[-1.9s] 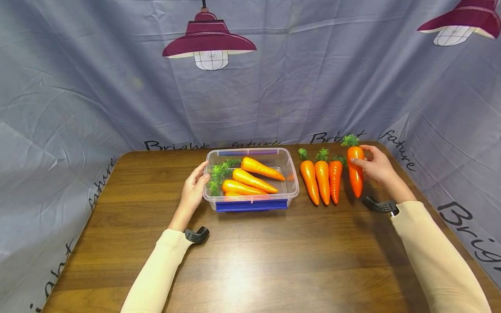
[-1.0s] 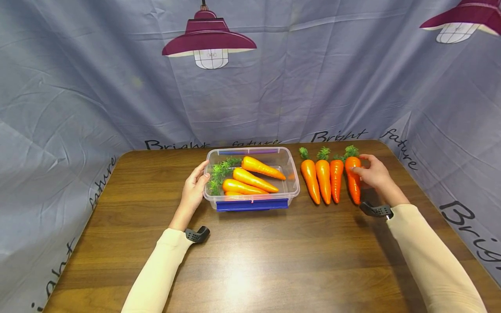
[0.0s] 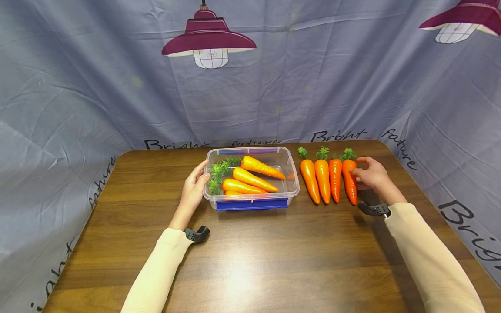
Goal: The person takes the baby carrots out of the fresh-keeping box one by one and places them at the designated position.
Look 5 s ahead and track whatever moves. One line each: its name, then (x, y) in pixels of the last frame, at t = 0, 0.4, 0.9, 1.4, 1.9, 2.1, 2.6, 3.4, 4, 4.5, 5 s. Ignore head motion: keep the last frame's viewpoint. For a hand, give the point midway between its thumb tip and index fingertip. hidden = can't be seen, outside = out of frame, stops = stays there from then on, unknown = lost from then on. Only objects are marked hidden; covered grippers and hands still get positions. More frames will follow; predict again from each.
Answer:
orange toy carrot: (261, 168) (261, 168) (261, 168) (261, 168) (261, 168) (261, 168) (261, 168) (263, 171) (262, 171) (267, 166) (286, 153)
right hand: (360, 166) (365, 162) (354, 148) (306, 142) (270, 147) (263, 151) (255, 159) (256, 166) (256, 164) (261, 156) (281, 137)

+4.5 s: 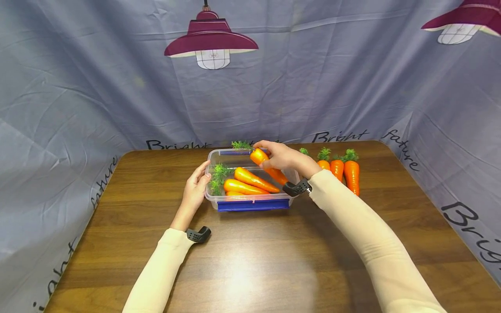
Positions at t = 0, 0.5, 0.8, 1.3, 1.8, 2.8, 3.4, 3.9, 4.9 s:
orange toy carrot: (268, 167) (287, 154) (309, 156) (347, 162) (372, 172) (367, 180) (369, 184) (370, 183) (393, 193)
right hand: (262, 156) (283, 137) (305, 138) (345, 143) (374, 153) (375, 164) (377, 168) (380, 167) (349, 144)

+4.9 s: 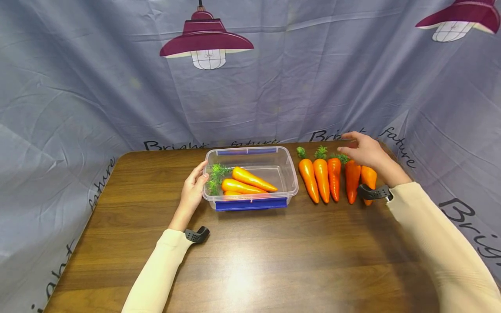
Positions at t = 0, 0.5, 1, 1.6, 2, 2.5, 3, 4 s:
orange toy carrot: (253, 179) (253, 179) (253, 179) (253, 179) (252, 180) (251, 179) (250, 179) (248, 160)
right hand: (345, 143) (308, 141) (277, 145) (245, 163) (245, 172) (244, 172) (244, 172) (249, 149)

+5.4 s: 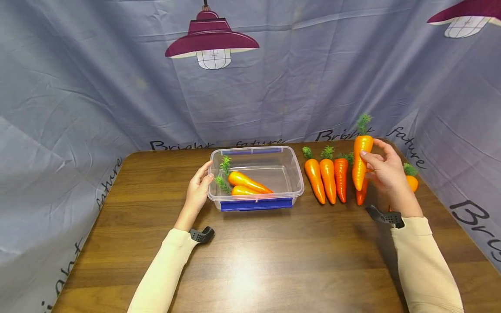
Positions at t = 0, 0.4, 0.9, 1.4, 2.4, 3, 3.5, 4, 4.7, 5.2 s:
orange toy carrot: (361, 160) (384, 169) (382, 176) (377, 180) stops
right hand: (372, 145) (394, 155) (395, 163) (388, 168) (391, 167) (366, 147) (318, 137) (262, 155) (241, 175) (239, 179)

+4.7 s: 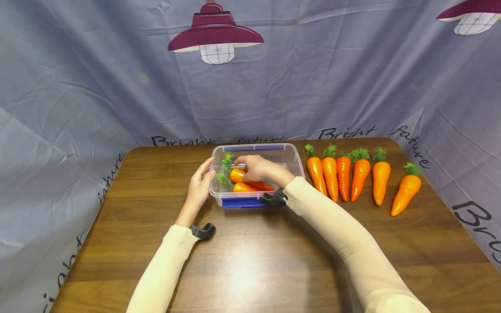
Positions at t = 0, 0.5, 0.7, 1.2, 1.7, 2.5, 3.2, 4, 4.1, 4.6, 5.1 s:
orange toy carrot: (250, 180) (249, 182) (249, 182) (252, 177) (272, 156) (342, 187) (351, 226) stops
right hand: (243, 172) (241, 176) (241, 177) (245, 169) (270, 141) (344, 169) (355, 207) (356, 210) (357, 209) (366, 178) (314, 157)

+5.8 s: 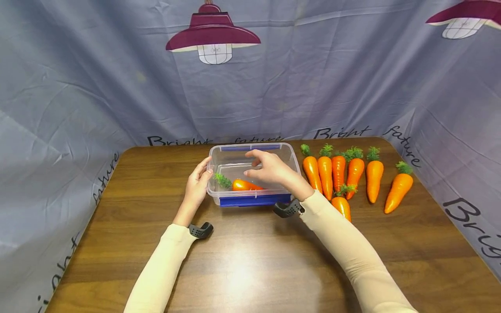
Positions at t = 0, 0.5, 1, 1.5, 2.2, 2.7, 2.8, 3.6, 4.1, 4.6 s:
orange toy carrot: (249, 187) (249, 187) (248, 188) (249, 188) (257, 177) (263, 163) (266, 161) (329, 164) (364, 200) (370, 219)
right hand: (249, 165) (237, 177) (239, 183) (240, 183) (243, 168) (255, 148) (259, 144) (333, 139) (367, 175) (373, 196)

